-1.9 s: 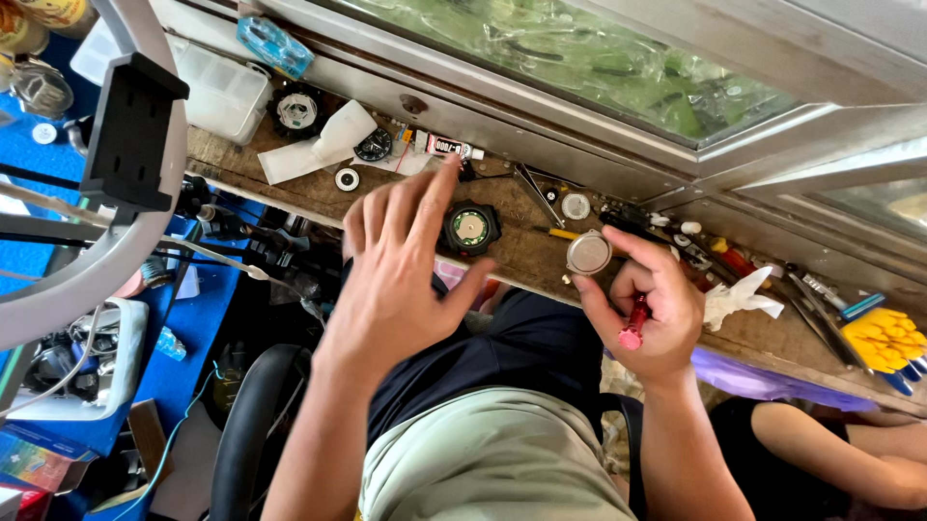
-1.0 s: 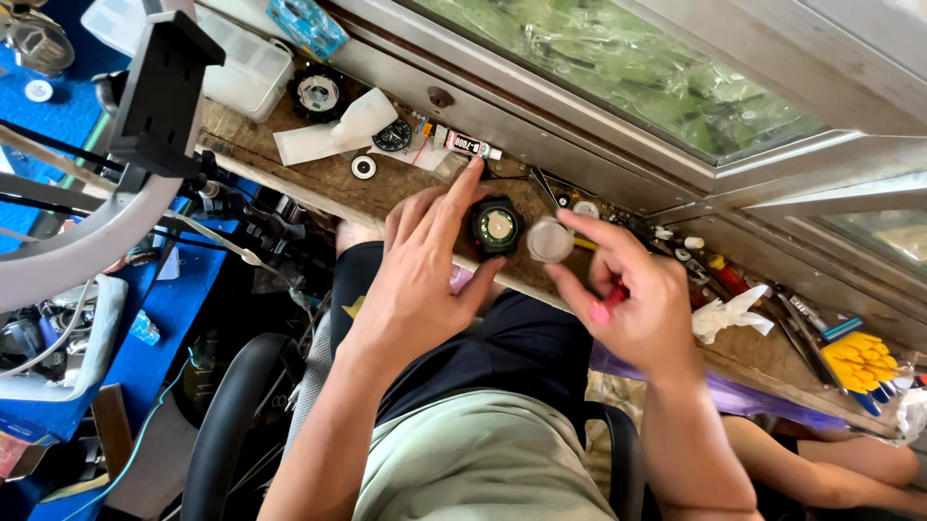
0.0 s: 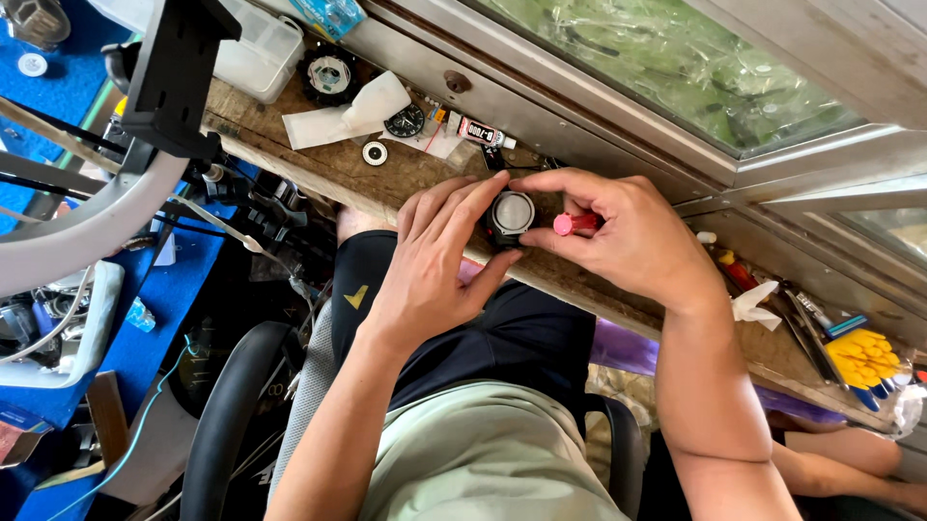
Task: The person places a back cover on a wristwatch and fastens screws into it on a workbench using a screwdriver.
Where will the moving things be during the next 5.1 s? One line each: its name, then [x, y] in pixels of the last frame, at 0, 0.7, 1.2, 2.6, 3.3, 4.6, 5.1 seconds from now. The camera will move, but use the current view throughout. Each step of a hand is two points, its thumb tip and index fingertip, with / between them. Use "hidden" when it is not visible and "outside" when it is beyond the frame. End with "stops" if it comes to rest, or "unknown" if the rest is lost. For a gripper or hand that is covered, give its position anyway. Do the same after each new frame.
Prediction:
round silver watch back cover: [513, 213] [518, 208] [558, 180] [523, 216] [517, 221] stops
red precision screwdriver: [578, 224] [582, 230] [634, 223] [589, 243] [576, 243] stops
left hand: [517, 250]/[501, 179] [517, 253]/[500, 187] [519, 249]/[501, 233] [521, 251]/[496, 210] [521, 251]/[500, 213] [520, 248]/[506, 221] [520, 249]/[509, 227]
right hand: [521, 243]/[513, 191] [531, 238]/[515, 184] [562, 211]/[567, 153] [535, 246]/[524, 192] [539, 249]/[512, 190] [527, 243]/[523, 202] [535, 239]/[518, 206]

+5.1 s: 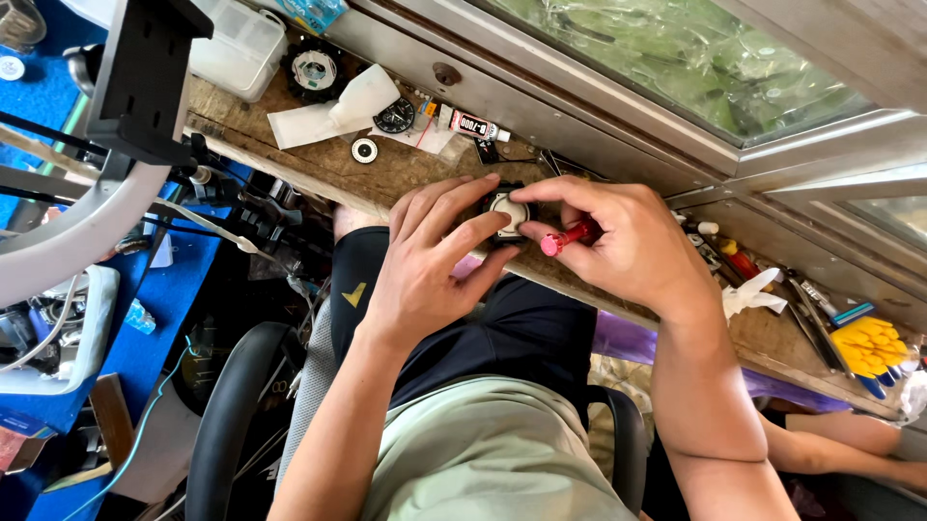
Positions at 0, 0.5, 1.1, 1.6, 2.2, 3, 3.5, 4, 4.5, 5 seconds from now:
red precision screwdriver: [568, 239] [569, 240] [565, 244] [559, 250] [565, 257] [615, 234] [641, 226] [622, 221] [621, 219] [650, 235]
right hand: [531, 235]/[513, 201] [531, 230]/[518, 197] [522, 234]/[514, 200] [523, 229]/[516, 200] [525, 233]/[524, 198] [592, 197]/[580, 184] [632, 219]/[603, 196] [602, 201]/[584, 204] [602, 199]/[586, 205] [625, 204]/[605, 197]

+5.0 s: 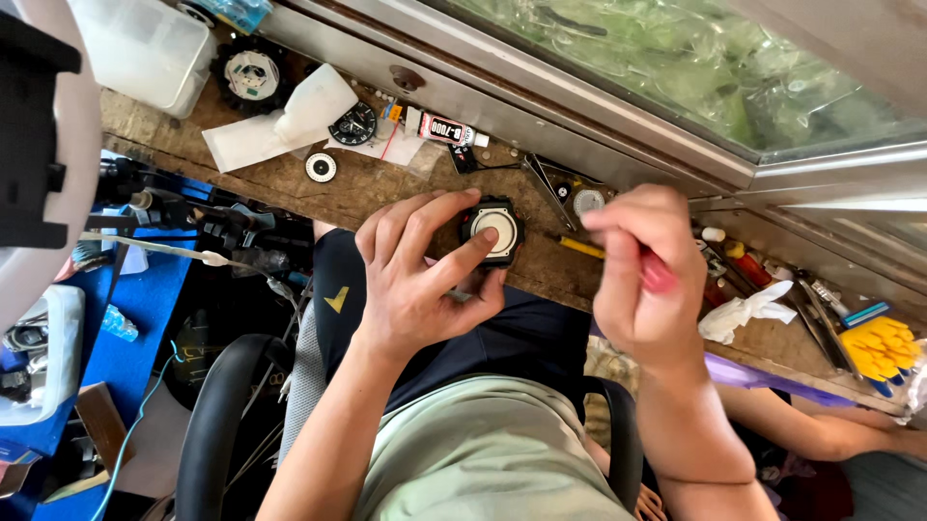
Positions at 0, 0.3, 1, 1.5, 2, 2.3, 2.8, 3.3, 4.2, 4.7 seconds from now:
round silver watch back cover: [494, 232] [492, 231] [489, 234] [486, 237] [480, 240] stops
red precision screwdriver: [647, 266] [568, 243] [556, 234] [559, 225] [552, 230] [547, 236] [548, 237] [550, 233] [546, 216] [544, 222]
black wristwatch case: [492, 232] [490, 231] [488, 234] [484, 237] [477, 241] stops
right hand: [619, 232]/[596, 218] [544, 225]/[542, 217] [545, 247]/[536, 220] [520, 222]/[522, 212] [513, 222]/[513, 211] [534, 231]/[509, 213] [522, 240]/[513, 209] [526, 236]/[511, 207] [520, 214]/[518, 205] [520, 222]/[516, 206]

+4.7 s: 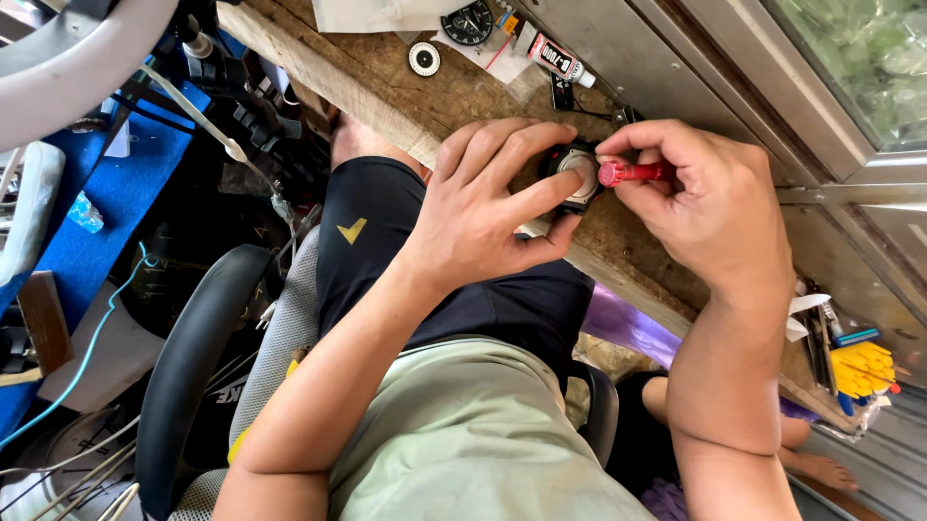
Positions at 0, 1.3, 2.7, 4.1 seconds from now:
red precision screwdriver: [633, 172] [634, 185] [707, 119] [713, 137]
right hand: [606, 169]/[608, 151] [608, 180]/[604, 154] [704, 120]/[704, 114] [645, 130]/[734, 81]

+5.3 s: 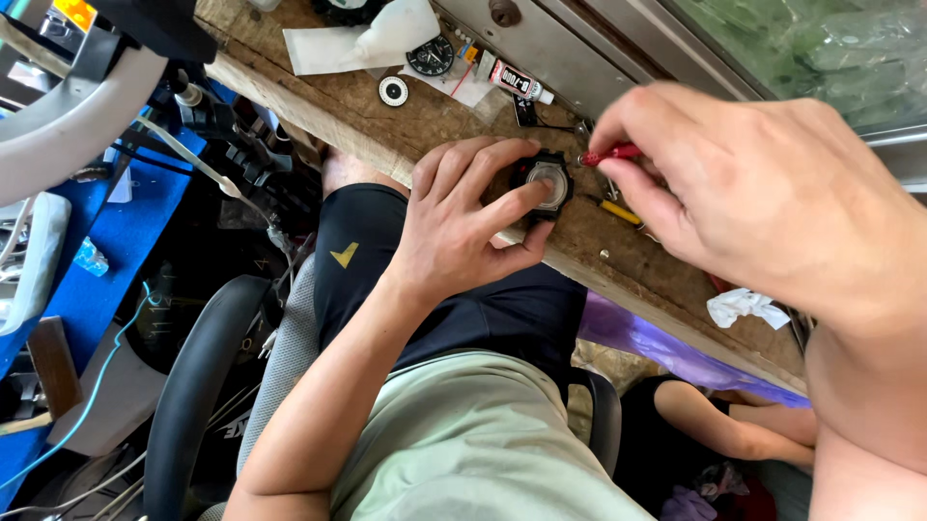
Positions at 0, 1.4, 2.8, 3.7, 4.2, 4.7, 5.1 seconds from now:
round silver watch back cover: [546, 185] [552, 185] [551, 186] [534, 172] stops
red precision screwdriver: [613, 153] [620, 152] [609, 143] [625, 150] [623, 152] [595, 181] [599, 194]
left hand: [544, 208]/[543, 191] [547, 210]/[549, 191] [549, 210]/[550, 193] [531, 204]/[536, 174] stops
right hand: [618, 161]/[625, 142] [611, 163]/[633, 155] [584, 157]/[642, 152] [648, 180]/[636, 132] [608, 177]/[628, 147] [574, 186]/[572, 175] [569, 196]/[566, 178]

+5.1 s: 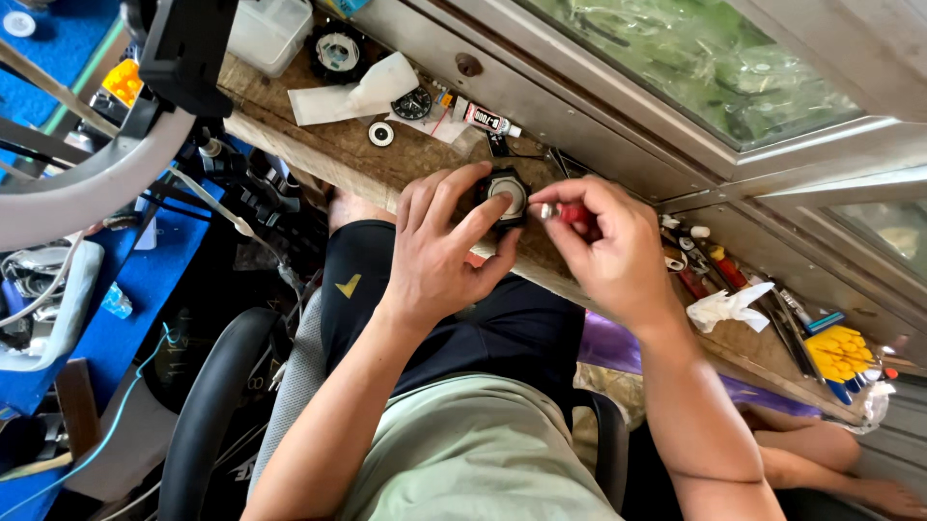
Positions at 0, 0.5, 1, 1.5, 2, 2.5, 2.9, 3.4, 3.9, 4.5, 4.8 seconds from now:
red precision screwdriver: [566, 213] [561, 232] [553, 246] [557, 249] [557, 248] [577, 217] [638, 204] [605, 204] [599, 202] stops
right hand: [540, 216]/[535, 200] [523, 212]/[521, 207] [519, 220]/[518, 214] [522, 223]/[521, 219] [524, 227]/[521, 218] [559, 227]/[572, 189] [650, 199]/[652, 191] [615, 191]/[620, 192] [607, 191]/[613, 194] [605, 191]/[611, 193] [599, 194]/[604, 195]

